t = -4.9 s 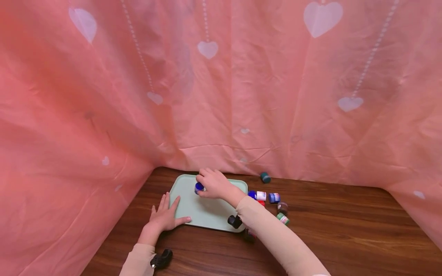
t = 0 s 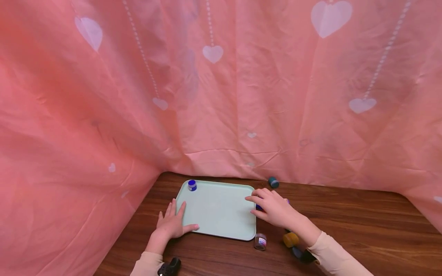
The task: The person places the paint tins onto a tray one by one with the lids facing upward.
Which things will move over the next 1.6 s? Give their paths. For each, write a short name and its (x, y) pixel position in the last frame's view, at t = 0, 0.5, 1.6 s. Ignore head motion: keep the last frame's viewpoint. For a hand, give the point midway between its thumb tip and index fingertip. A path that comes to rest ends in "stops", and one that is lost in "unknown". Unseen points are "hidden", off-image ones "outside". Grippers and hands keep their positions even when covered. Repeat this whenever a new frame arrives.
right hand: (251, 206) (260, 224) (267, 240)

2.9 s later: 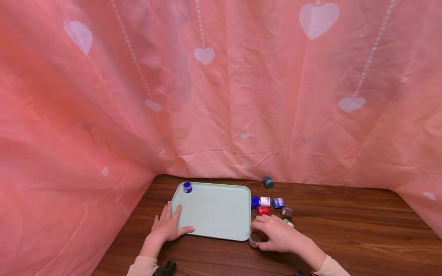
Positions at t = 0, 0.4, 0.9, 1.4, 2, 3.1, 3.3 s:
brown paint tin: (255, 239) (252, 234) (241, 222) (228, 212) (218, 199) (206, 188) (206, 188)
right hand: (258, 239) (256, 233) (244, 222) (231, 212) (222, 200) (210, 188) (211, 188)

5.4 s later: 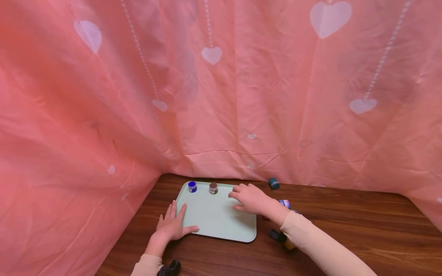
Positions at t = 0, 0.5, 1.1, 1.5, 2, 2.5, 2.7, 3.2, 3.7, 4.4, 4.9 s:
yellow paint tin: (290, 244) (290, 244) (290, 244) (290, 244) (289, 243) (287, 241) (285, 241) (280, 236) (268, 227) (252, 209) (241, 198)
right hand: (235, 204) (253, 220) (269, 236) (276, 241) (287, 244) (289, 243) (287, 243) (280, 237) (269, 228) (254, 212) (243, 200)

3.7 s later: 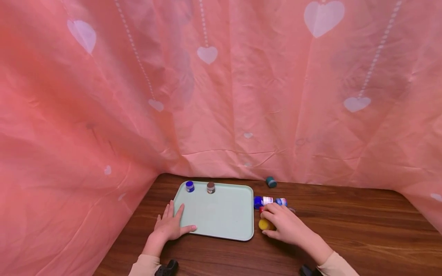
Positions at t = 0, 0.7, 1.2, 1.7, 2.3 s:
yellow paint tin: (265, 225) (249, 208) (238, 197) (233, 189) (235, 187)
right hand: (266, 226) (252, 211) (241, 199) (234, 191) (236, 188)

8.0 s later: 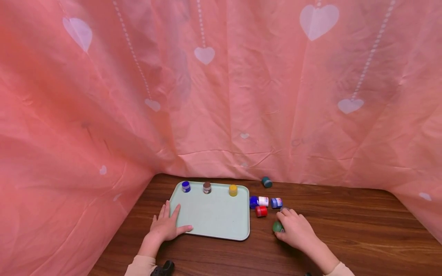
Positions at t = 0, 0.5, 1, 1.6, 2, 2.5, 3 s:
green paint tin: (278, 228) (276, 226) (263, 221) (242, 215) (231, 213) (208, 210) (193, 204)
right hand: (281, 229) (279, 227) (266, 222) (246, 215) (234, 213) (211, 210) (196, 205)

